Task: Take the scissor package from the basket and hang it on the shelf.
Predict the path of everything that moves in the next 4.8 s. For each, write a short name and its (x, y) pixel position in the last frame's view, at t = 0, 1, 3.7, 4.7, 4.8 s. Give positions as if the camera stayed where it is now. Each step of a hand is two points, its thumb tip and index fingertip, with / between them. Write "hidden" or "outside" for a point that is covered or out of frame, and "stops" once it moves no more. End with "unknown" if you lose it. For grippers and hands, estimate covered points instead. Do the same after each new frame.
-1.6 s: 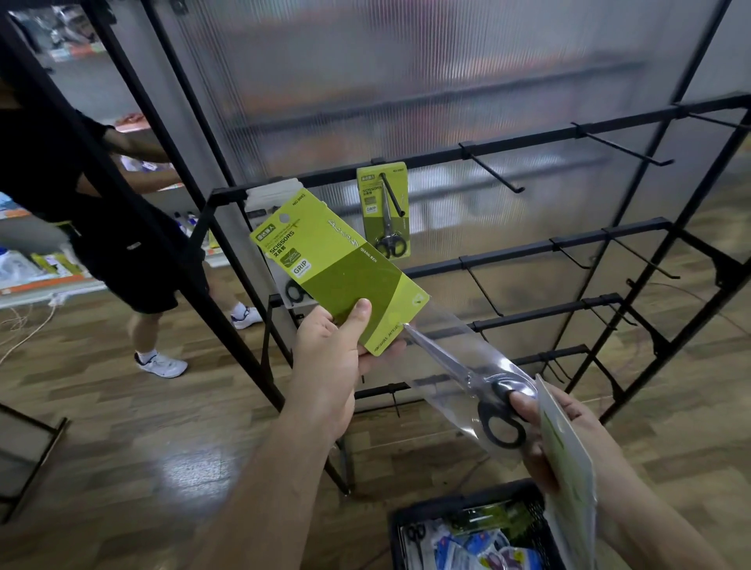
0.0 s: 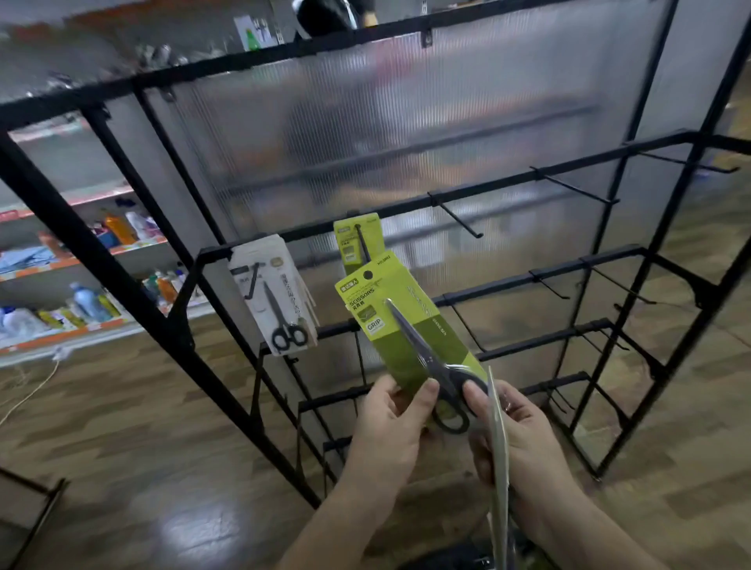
green scissors package with loose blister: (411, 338) (545, 389) hidden (387, 470) (408, 465)
green package of black scissors: (499, 470) outside hidden outside outside
left hand: (437, 379)/(434, 371) (482, 393)/(478, 366) unknown
right hand: (465, 387)/(456, 401) (622, 493)/(637, 521) unknown

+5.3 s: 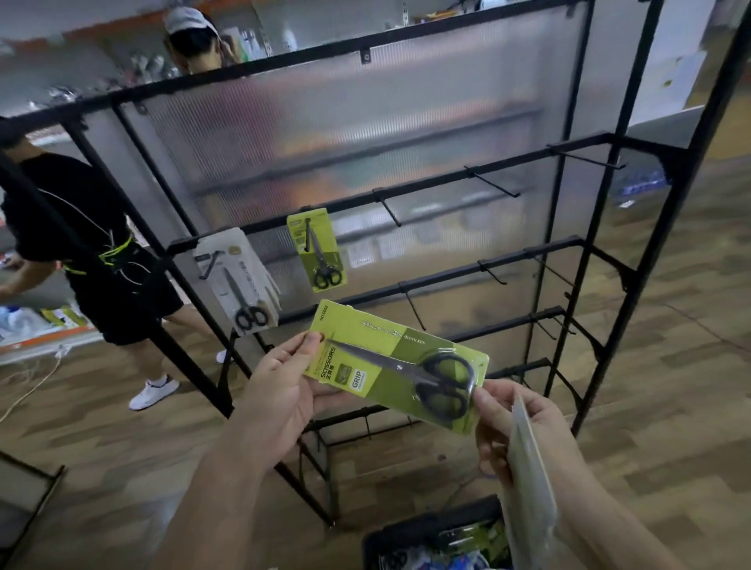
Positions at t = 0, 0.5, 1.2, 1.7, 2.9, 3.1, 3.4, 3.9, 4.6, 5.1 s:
green scissors package with loose blister: (397, 367) (390, 329) (298, 293) (301, 300) (306, 252) (290, 230) hidden hidden hidden hidden
green package of black scissors: (528, 488) (465, 444) (403, 361) (367, 322) (346, 301) (336, 280) (331, 257) (323, 269) stops
left hand: (317, 336)/(340, 332) (385, 363)/(382, 342) (296, 311)/(296, 302) (303, 321)/(307, 317) (306, 276)/(309, 281) (290, 289)/(293, 280) (280, 290)/(281, 280) (354, 333)/(350, 309) (419, 507)/(412, 483) outside
right hand: (469, 392)/(465, 405) (463, 375)/(450, 399) (374, 311)/(367, 321) (340, 283)/(334, 289) (322, 263)/(322, 269) (318, 252)/(324, 257) (306, 240)/(338, 240) (402, 336)/(414, 310) (483, 504)/(481, 491) outside

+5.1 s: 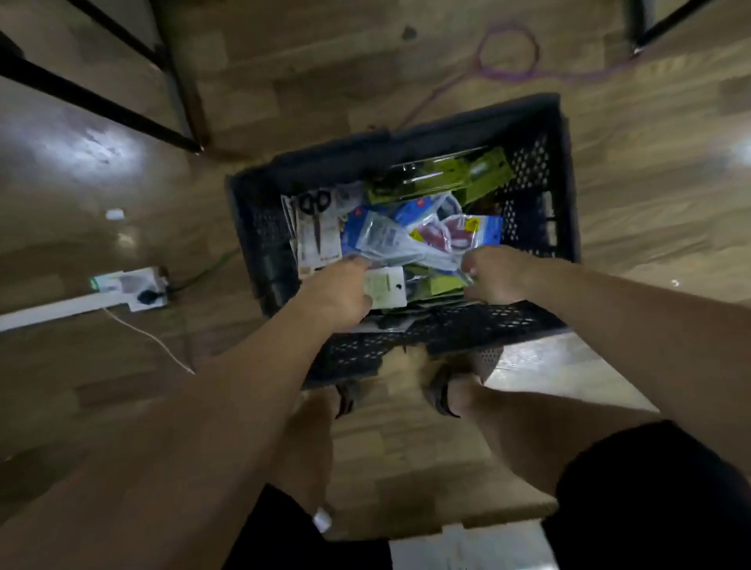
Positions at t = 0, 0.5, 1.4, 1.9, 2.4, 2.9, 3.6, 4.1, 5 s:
green package of black scissors: (378, 288) (379, 286) (294, 327) hidden hidden hidden hidden hidden hidden
green package of black scissors: (437, 283) (424, 287) (595, 296) hidden hidden hidden hidden hidden hidden
left hand: (366, 297)/(368, 267) (388, 281)/(379, 275) (311, 120)/(385, 153) unknown
right hand: (464, 292)/(469, 279) (418, 291)/(414, 264) outside/(708, 235) unknown

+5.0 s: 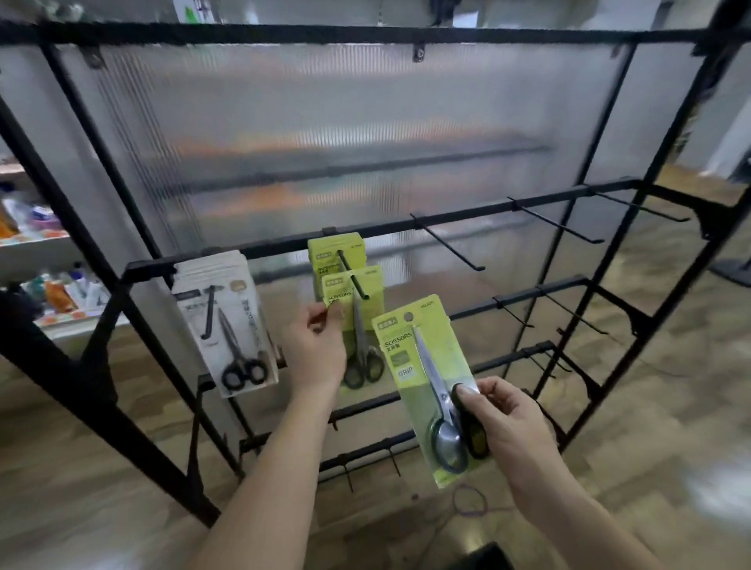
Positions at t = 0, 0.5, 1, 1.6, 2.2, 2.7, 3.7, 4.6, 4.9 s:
green package of black scissors: (358, 327) (335, 273) hidden hidden hidden hidden hidden hidden hidden
green package of black scissors: (434, 388) (380, 358) (350, 298) (321, 282) stops
left hand: (334, 303)/(333, 309) (326, 302)/(313, 291) (314, 373)/(311, 352) (465, 486)/(434, 442) outside outside outside outside outside
right hand: (457, 389)/(457, 405) (404, 354)/(401, 364) (367, 307)/(383, 308) (525, 473)/(510, 418) outside/(608, 550) outside outside outside outside

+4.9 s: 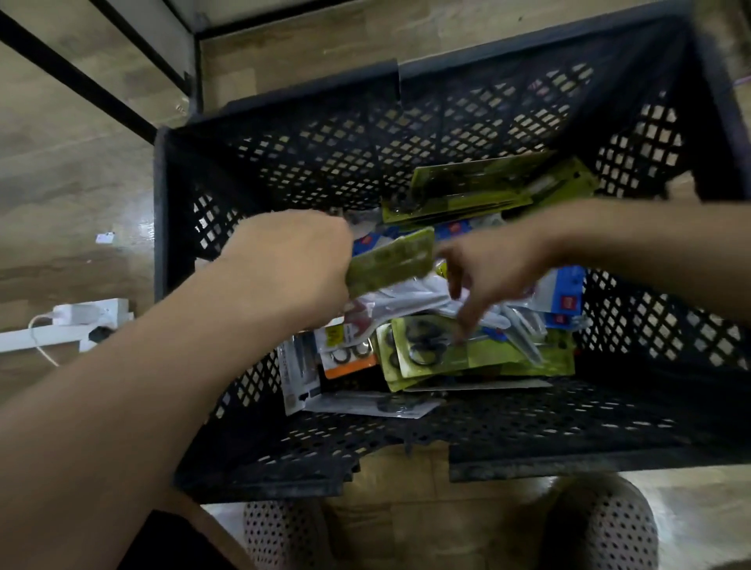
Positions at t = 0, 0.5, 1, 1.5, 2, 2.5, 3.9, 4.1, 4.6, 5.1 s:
green package of black scissors: (381, 266) (345, 253) (352, 223) (357, 236) (326, 221) (296, 206) hidden hidden hidden hidden
blue-topped package of red scissors: (542, 291) (542, 291) (542, 291) (504, 299) (469, 235) (489, 233) hidden hidden hidden hidden
left hand: (339, 267)/(326, 269) (314, 261)/(304, 266) (332, 236)/(318, 249) (327, 253)/(307, 263) (304, 230)/(305, 218) (244, 205)/(256, 181) unknown
right hand: (449, 336)/(414, 288) (416, 359)/(397, 335) (435, 339)/(395, 329) (460, 281)/(460, 220) (469, 236)/(472, 191) (487, 203)/(465, 189) unknown

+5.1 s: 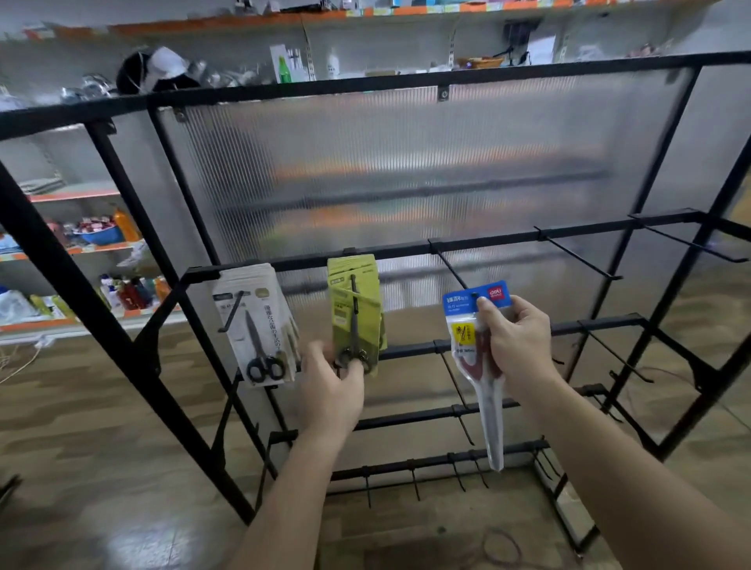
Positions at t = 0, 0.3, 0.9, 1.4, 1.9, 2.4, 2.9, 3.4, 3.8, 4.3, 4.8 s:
blue-topped package of red scissors: (481, 358) (463, 333) (436, 286) (436, 286) (436, 286) (436, 286) (436, 286) (436, 286) hidden hidden hidden
left hand: (357, 354)/(338, 345) (383, 368)/(377, 355) (381, 357)/(369, 314) (381, 374)/(370, 330) (455, 479)/(434, 430) (509, 509)/(487, 448) outside/(418, 552) outside outside outside outside
right hand: (483, 300)/(479, 307) (463, 285)/(463, 292) (453, 334)/(462, 325) (431, 377)/(432, 358) (516, 476)/(506, 423) (567, 524)/(554, 458) outside/(480, 557) outside outside outside outside

